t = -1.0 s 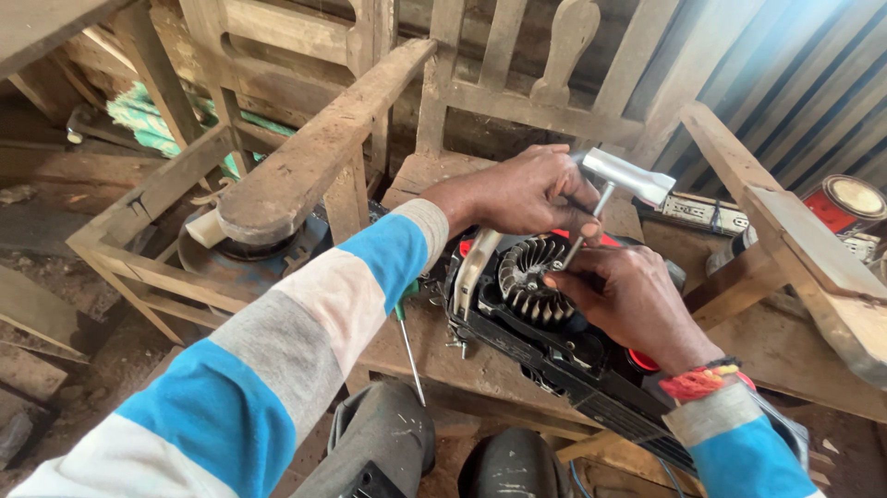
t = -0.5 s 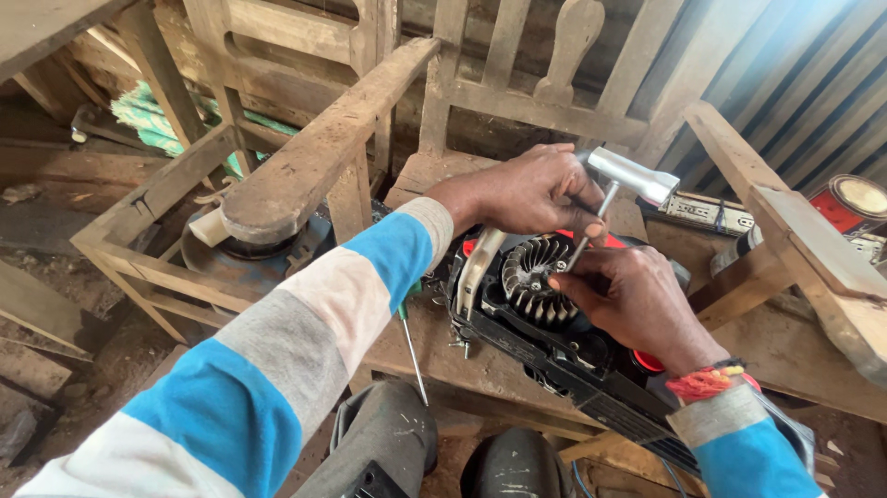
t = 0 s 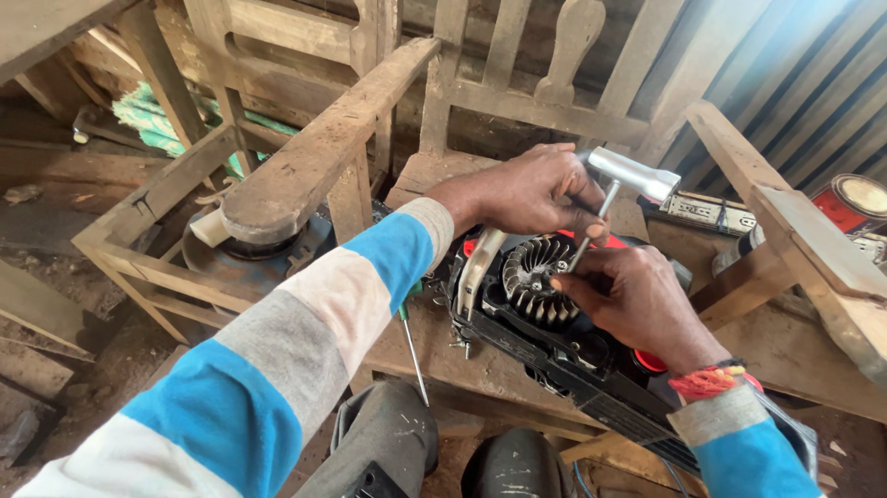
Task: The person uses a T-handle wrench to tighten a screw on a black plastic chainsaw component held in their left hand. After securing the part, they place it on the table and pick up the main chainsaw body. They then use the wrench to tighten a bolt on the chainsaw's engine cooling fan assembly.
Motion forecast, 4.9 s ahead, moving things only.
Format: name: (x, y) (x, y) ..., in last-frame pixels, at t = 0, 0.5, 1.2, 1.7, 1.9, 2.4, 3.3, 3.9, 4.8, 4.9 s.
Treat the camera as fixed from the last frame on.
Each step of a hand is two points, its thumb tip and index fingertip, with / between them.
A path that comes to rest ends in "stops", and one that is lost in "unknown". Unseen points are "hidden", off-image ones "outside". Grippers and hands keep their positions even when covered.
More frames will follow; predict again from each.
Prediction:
right hand: (561, 287)/(570, 284) (560, 287)/(567, 281) (560, 287)/(576, 285) (562, 286)/(570, 281) (567, 281)/(579, 275) (577, 261)/(582, 250) (566, 276)/(570, 263) (566, 276)/(572, 264) (569, 263)/(579, 266) (569, 266)/(580, 268)

